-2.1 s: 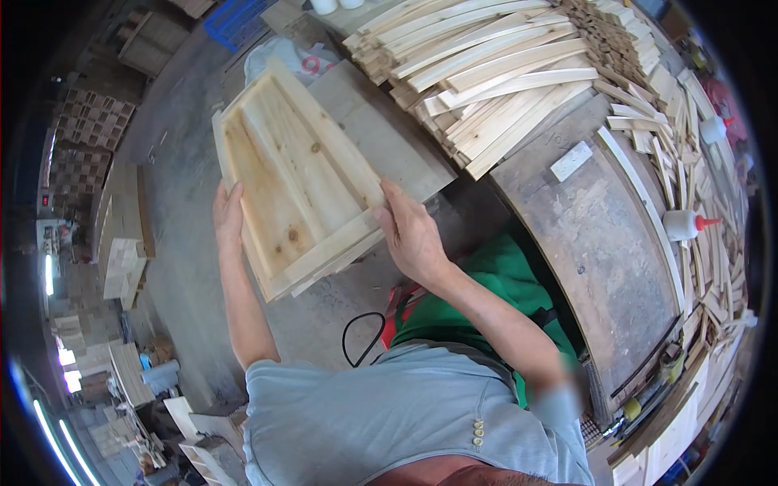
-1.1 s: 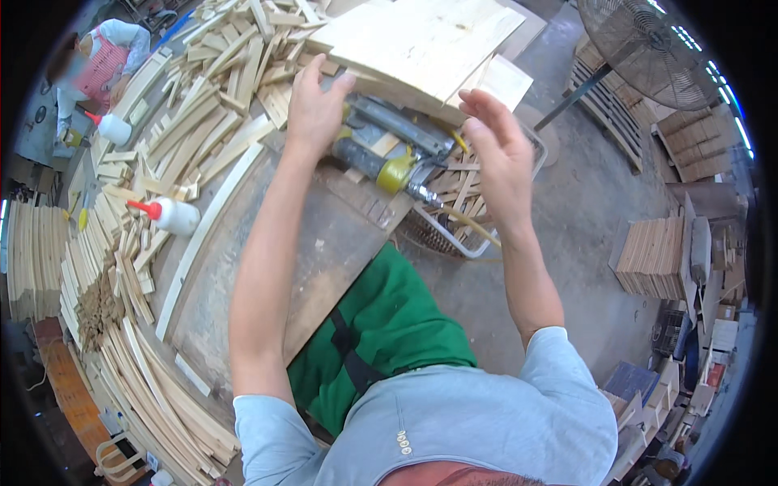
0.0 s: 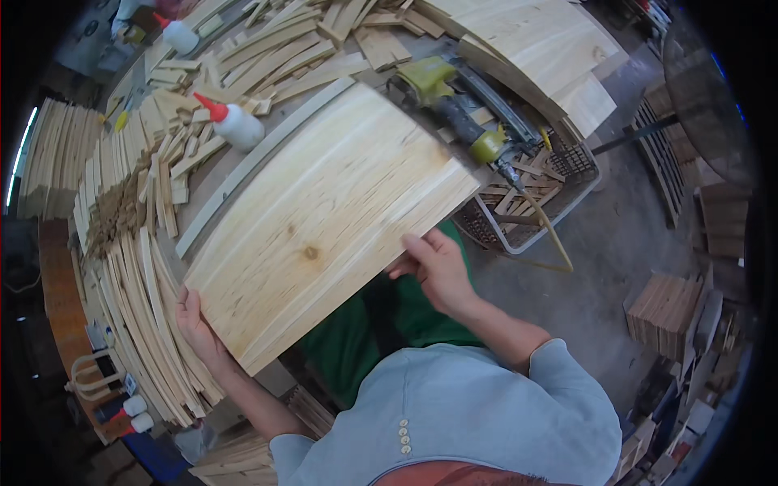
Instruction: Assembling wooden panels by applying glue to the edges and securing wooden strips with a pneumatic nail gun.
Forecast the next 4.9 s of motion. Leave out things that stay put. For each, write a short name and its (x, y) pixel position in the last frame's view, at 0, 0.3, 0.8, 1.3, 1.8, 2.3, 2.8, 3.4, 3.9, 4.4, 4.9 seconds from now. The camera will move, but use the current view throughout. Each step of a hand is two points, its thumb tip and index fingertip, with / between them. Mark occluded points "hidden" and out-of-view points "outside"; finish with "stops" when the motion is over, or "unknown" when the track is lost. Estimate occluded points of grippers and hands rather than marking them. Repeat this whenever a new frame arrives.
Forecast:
flat pine board with a knot: (328, 221) (318, 216) (320, 209) stops
white glue bottle with red nozzle: (238, 126) (238, 126) (238, 126) (238, 126) (238, 126) (232, 131) (271, 218) (186, 197) (185, 199) (193, 188) (243, 137)
left hand: (192, 291)/(187, 279) (207, 282)/(197, 270) (256, 330)/(231, 311) (267, 330)/(241, 312) (260, 241)/(220, 212) (253, 136)/(216, 123) (296, 246)/(244, 223) (267, 329)/(246, 318) stops
right hand: (413, 230)/(402, 231) (396, 222)/(383, 232) (406, 223)/(396, 243) (406, 232)/(397, 244) (403, 229)/(394, 242) (349, 208)/(339, 210) (289, 197)/(275, 189) (183, 204)/(188, 169) (185, 203)/(183, 173) (189, 193)/(189, 165) (235, 140)/(243, 109)

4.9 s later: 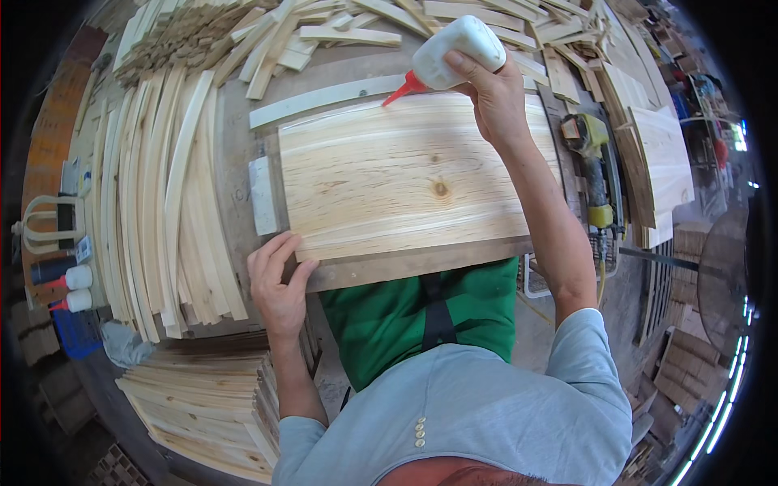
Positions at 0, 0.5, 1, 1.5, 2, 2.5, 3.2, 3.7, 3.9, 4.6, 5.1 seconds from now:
white glue bottle with red nozzle: (452, 57) (550, 75) (588, 87) (601, 124) (621, 214) (414, 83) (358, 129) (359, 200) (382, 204) (585, 229) (623, 228)
left hand: (311, 263)/(297, 239) (305, 263)/(291, 239) (298, 262)/(284, 236) (295, 259)/(284, 234) (290, 258)/(278, 234) (306, 261)/(295, 235) (304, 259)/(287, 223) (299, 259)/(284, 222) (298, 259)/(283, 222) (278, 259)/(264, 226) (250, 263)/(236, 235)
right hand: (450, 54)/(460, 33) (550, 72)/(560, 57) (585, 81)/(597, 76) (598, 120)/(618, 114) (626, 209)/(633, 196) (423, 86)/(420, 64) (346, 137)/(360, 105) (347, 223)/(364, 169) (368, 231)/(388, 173) (581, 243)/(605, 209) (630, 241)/(636, 222)

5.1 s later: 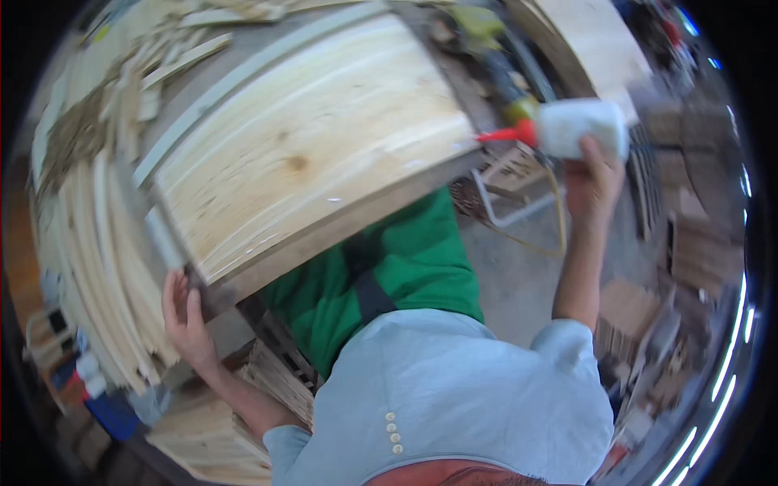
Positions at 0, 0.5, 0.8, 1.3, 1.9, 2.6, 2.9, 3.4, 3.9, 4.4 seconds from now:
white glue bottle with red nozzle: (574, 129) (523, 122) (511, 122) (496, 128) (483, 132) (489, 140) (488, 142) outside (253, 10) (235, 28)
long curved wooden strip: (118, 252) (115, 249) (117, 231) (132, 204) (205, 135) (146, 132) (255, 83) (259, 79) (275, 71) (284, 66)
left hand: (191, 288)/(174, 267) (126, 229)/(114, 221) (119, 221)/(114, 218) (134, 209)/(123, 195) (208, 158)/(204, 134) (158, 138)/(156, 117) (287, 83)/(294, 69) (300, 67)/(304, 57) (313, 58)/(316, 43) (310, 67)/(314, 56)
right hand: (586, 141)/(588, 117) (547, 126)/(531, 103) (534, 125)/(516, 100) (516, 123)/(496, 104) (515, 111)/(480, 102) (522, 107)/(469, 106) (516, 108)/(476, 111) outside (238, 45)/(237, 40) (441, 63)/(449, 34)

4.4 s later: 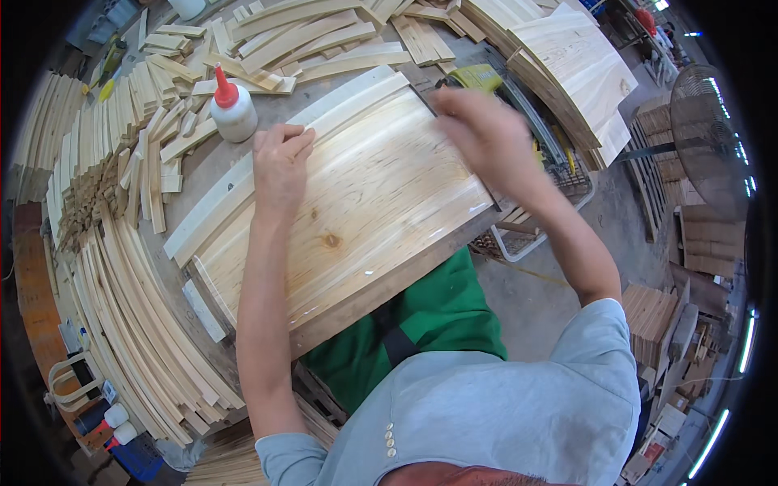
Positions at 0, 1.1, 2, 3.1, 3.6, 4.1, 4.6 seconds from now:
green pneumatic nail gun: (504, 107) (469, 90) (261, 199) (259, 197) (375, 128) (367, 125) (366, 123)
long curved wooden strip: (289, 148) (282, 150) (274, 160) (271, 161) (281, 149) stops
left hand: (313, 144)/(315, 132) (307, 146)/(309, 127) (188, 254)/(185, 247) (189, 251)/(186, 243) (187, 253)/(184, 243) (190, 253)/(187, 244) (173, 198)/(161, 202)
right hand: (438, 135)/(441, 104) (442, 65)/(452, 68) (251, 204)/(267, 186) (231, 194)/(254, 182) (350, 113)/(368, 118) (350, 110)/(371, 116) (347, 112)/(363, 112)

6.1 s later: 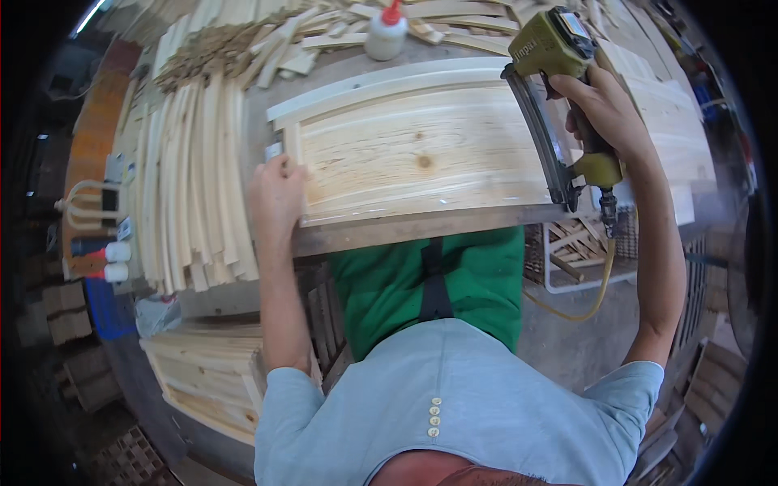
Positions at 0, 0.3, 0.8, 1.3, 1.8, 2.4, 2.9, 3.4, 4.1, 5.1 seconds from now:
green pneumatic nail gun: (565, 100) (608, 147) (606, 145) (604, 146) (603, 146) (602, 145) (603, 145) (585, 109) (611, 180) (609, 218)
short wooden strip: hidden hidden hidden (437, 12) (514, 133) (534, 136) (543, 139) stops
left hand: (299, 169)/(283, 158) (311, 158)/(295, 145) (452, 27)/(455, 22) (447, 21)/(446, 12) (516, 139)/(513, 114) (541, 143)/(519, 115) (544, 192)/(543, 137) (547, 193)/(535, 125) (549, 190)/(535, 126) (219, 125)/(208, 124)
right hand: (551, 81)/(553, 85) (603, 131)/(603, 137) (604, 136)/(603, 140) (602, 134)/(602, 140) (602, 132)/(601, 139) (600, 131)/(599, 141) (601, 132)/(600, 142) (580, 92)/(580, 100) (606, 170)/(603, 173) (617, 206)/(618, 207)

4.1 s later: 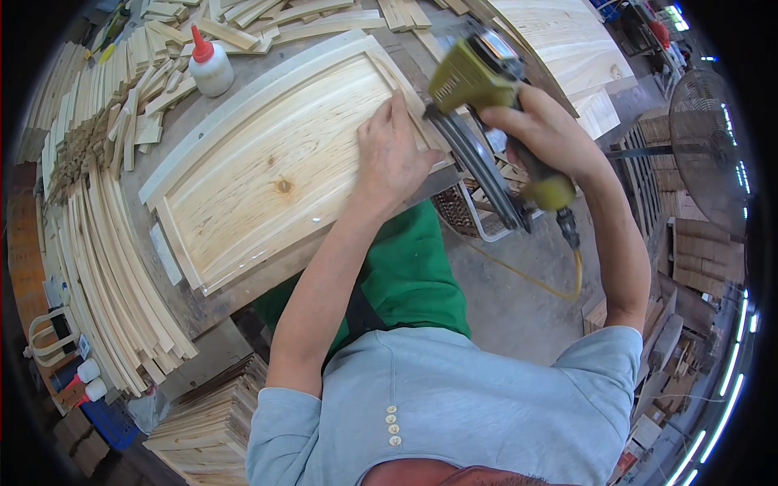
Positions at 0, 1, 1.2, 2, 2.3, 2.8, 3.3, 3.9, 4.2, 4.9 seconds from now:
green pneumatic nail gun: (498, 122) (514, 161) (515, 159) (515, 141) (515, 145) (527, 161) (523, 169) (500, 121) (510, 131) (512, 130)
long straight wooden strip: hidden (116, 248) (107, 245) (330, 231) (333, 228) (332, 225) (329, 227) (309, 236) (294, 248) (276, 251)
left hand: (435, 154)/(395, 93) (111, 221)/(102, 224) (107, 225)/(100, 226) (316, 244)/(323, 222) (327, 236)/(332, 214) (324, 233)/(332, 210) (325, 232)/(332, 209) (304, 254)/(281, 208) (315, 252)/(289, 203) (266, 278)/(219, 227)
right hand: (487, 113)/(487, 116) (519, 144)/(521, 144) (518, 148)/(522, 150) (504, 134)/(507, 132) (506, 137)/(509, 136) (523, 163)/(526, 165) (515, 174)/(524, 177) (513, 95)/(513, 110) (525, 97)/(522, 111) (517, 94)/(515, 108)

